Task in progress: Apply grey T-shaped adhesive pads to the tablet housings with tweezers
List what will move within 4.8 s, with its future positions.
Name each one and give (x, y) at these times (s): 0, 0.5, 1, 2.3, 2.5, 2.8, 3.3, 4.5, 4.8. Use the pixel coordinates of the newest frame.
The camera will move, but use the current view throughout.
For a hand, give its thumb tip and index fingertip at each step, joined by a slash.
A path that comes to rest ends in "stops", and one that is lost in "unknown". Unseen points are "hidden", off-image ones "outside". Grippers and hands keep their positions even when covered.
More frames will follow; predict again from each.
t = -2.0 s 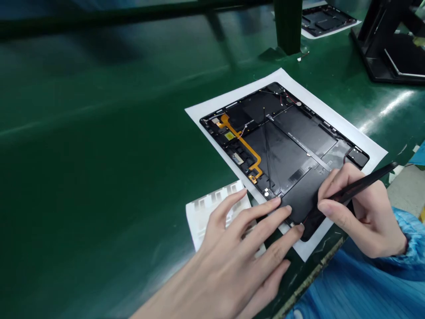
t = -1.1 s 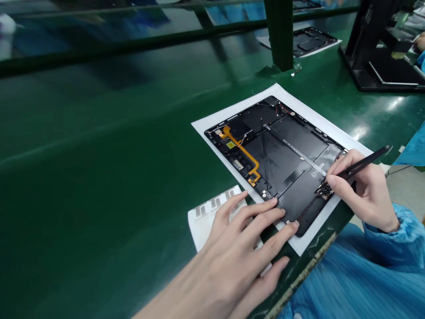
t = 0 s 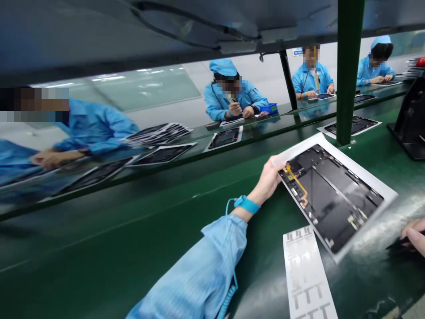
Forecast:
black tweezers: (408, 237) (412, 234) (340, 175) hidden hidden hidden hidden (295, 227) (300, 222)
black tablet housing on white paper: (331, 193) (275, 190) (201, 186) stops
black tablet housing on white paper: (351, 126) (351, 126) (351, 126) (326, 131) (323, 131) (322, 131) hidden (343, 212) (343, 212)
white sheet of T-shaped pads: (309, 279) (309, 279) (308, 273) (303, 249) (303, 249) (303, 249) (302, 253) (312, 270) (309, 272)
right hand: (405, 234)/(407, 242) (396, 230)/(400, 241) (333, 182)/(335, 194) (309, 145)/(310, 139) stops

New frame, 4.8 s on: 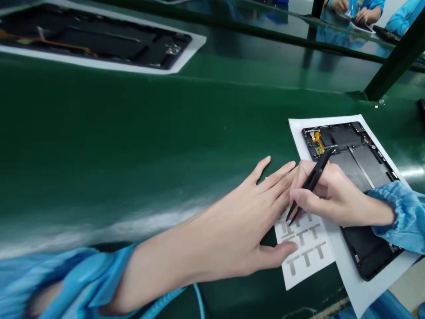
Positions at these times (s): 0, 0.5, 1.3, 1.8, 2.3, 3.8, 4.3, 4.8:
black tweezers: (311, 183) (310, 182) (310, 179) (305, 179) outside outside outside (417, 256)
white sheet of T-shaped pads: (303, 239) (305, 242) (305, 242) (303, 241) (294, 210) stops
grey T-shaped adhesive pad: (287, 229) (287, 229) (287, 229) (290, 230) (365, 255) (349, 251) (350, 250) (348, 253)
left hand: (293, 241)/(312, 187) (296, 245)/(315, 186) (298, 243)/(312, 187) (297, 237)/(296, 207) unknown
right hand: (291, 197)/(301, 205) (292, 194)/(311, 203) (293, 196)/(305, 204) (280, 197)/(300, 206) (410, 241)/(414, 252) (386, 248)/(405, 279) (388, 255)/(401, 265) (371, 245)/(387, 264)

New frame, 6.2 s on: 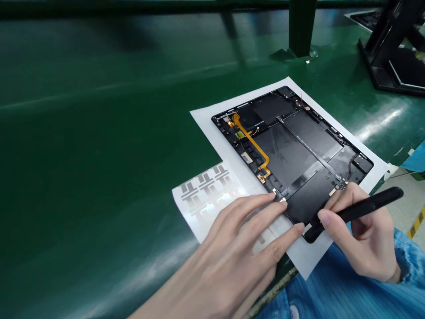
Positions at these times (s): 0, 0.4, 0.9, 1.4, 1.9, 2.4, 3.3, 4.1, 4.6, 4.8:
black tweezers: (359, 210) (363, 218) (363, 216) (349, 200) (353, 200) (356, 193) (381, 178) (362, 195) (308, 167) (289, 157)
black tablet housing on white paper: (294, 157) (294, 157) (294, 157) (294, 157) (294, 157) (294, 157) (294, 157) (305, 167) outside outside
grey T-shaped adhesive pad: (307, 229) (305, 227) (304, 228) (300, 230) (298, 232) (296, 230) (296, 230) hidden hidden hidden
left hand: (263, 246)/(304, 231) (262, 247)/(302, 233) (259, 248)/(302, 233) (260, 259)/(298, 246) (264, 260)/(300, 246) (273, 254)/(303, 231) (235, 145)/(240, 117) (202, 82)/(206, 87) outside outside
right hand: (316, 217)/(330, 231) (317, 227)/(327, 237) (318, 230)/(328, 236) (315, 222)/(327, 223) (315, 216)/(328, 218) (321, 205)/(334, 213) (352, 183)/(357, 194) (359, 185)/(353, 193) unknown

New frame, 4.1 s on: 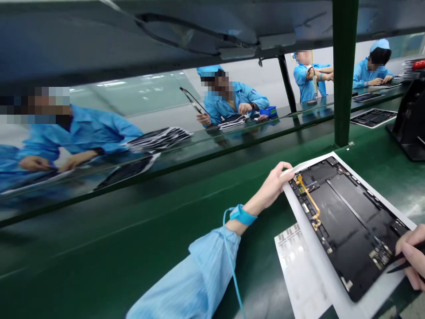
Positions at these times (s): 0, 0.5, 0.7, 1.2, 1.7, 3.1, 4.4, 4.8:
black tweezers: (408, 257) (352, 222) (337, 213) (309, 196) (293, 205) stops
black tablet housing on white paper: (349, 222) (241, 155) (234, 164) (161, 189) stops
left hand: (293, 170)/(293, 171) (220, 159)/(218, 156) (214, 170)/(208, 165) (291, 243)/(297, 227) (292, 244)/(301, 238) stops

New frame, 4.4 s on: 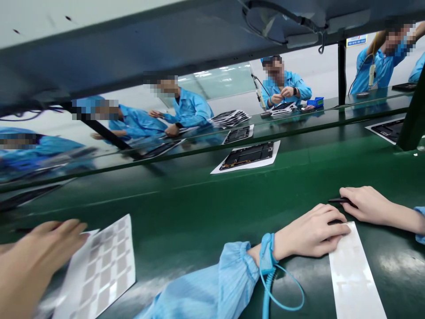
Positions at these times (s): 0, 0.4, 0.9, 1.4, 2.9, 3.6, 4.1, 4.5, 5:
black tweezers: (340, 201) (339, 201) (337, 199) (355, 145) hidden outside (384, 227) (354, 216) (361, 216)
black tablet housing on white paper: (397, 131) (397, 131) (397, 131) (393, 130) hidden (407, 224) (403, 225) stops
white sheet of T-shaped pads: (353, 275) (352, 276) (346, 270) (342, 265) (345, 262) (338, 252) (359, 277) (357, 279) (356, 297)
left hand: (342, 239)/(349, 235) (340, 238)/(350, 234) (339, 233)/(349, 233) (337, 229)/(350, 231) (339, 233)/(353, 237) (332, 240)/(339, 220) (353, 276)/(360, 236) (350, 276)/(350, 228) (346, 275)/(353, 236)
right hand: (344, 202)/(347, 206) (343, 202)/(345, 205) (341, 201)/(341, 203) (356, 152)/(357, 146) unknown

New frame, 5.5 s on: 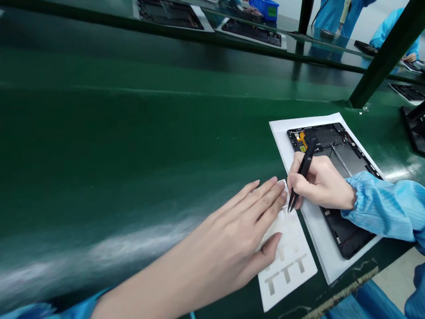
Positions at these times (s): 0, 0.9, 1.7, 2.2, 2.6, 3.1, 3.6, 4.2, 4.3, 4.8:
black tweezers: (302, 174) (298, 175) (408, 237) (404, 242) (403, 242) (402, 242) (400, 238) (402, 243) (404, 241) (394, 237)
white sheet of T-shaped pads: (284, 250) (283, 255) (290, 217) stops
grey T-shaped adhesive pad: hidden (294, 224) (352, 240) (351, 243) (352, 241) (351, 239) (349, 238) (349, 239) (351, 238) (353, 243)
left hand: (277, 240)/(296, 194) (279, 235)/(289, 198) (342, 267)/(342, 261) (331, 265)/(337, 262) (322, 266)/(332, 263) (325, 268)/(340, 256) (334, 269)/(341, 258) (334, 267)/(342, 258) (328, 266)/(343, 257) (315, 252)/(343, 247)
right hand: (286, 181)/(294, 185) (269, 190)/(291, 191) (376, 220)/(388, 246) (368, 227)/(387, 254) (368, 226)/(390, 255) (366, 226)/(383, 255) (361, 228)/(374, 250) (359, 234)/(373, 251) (366, 231)/(381, 251) (363, 226)/(381, 255)

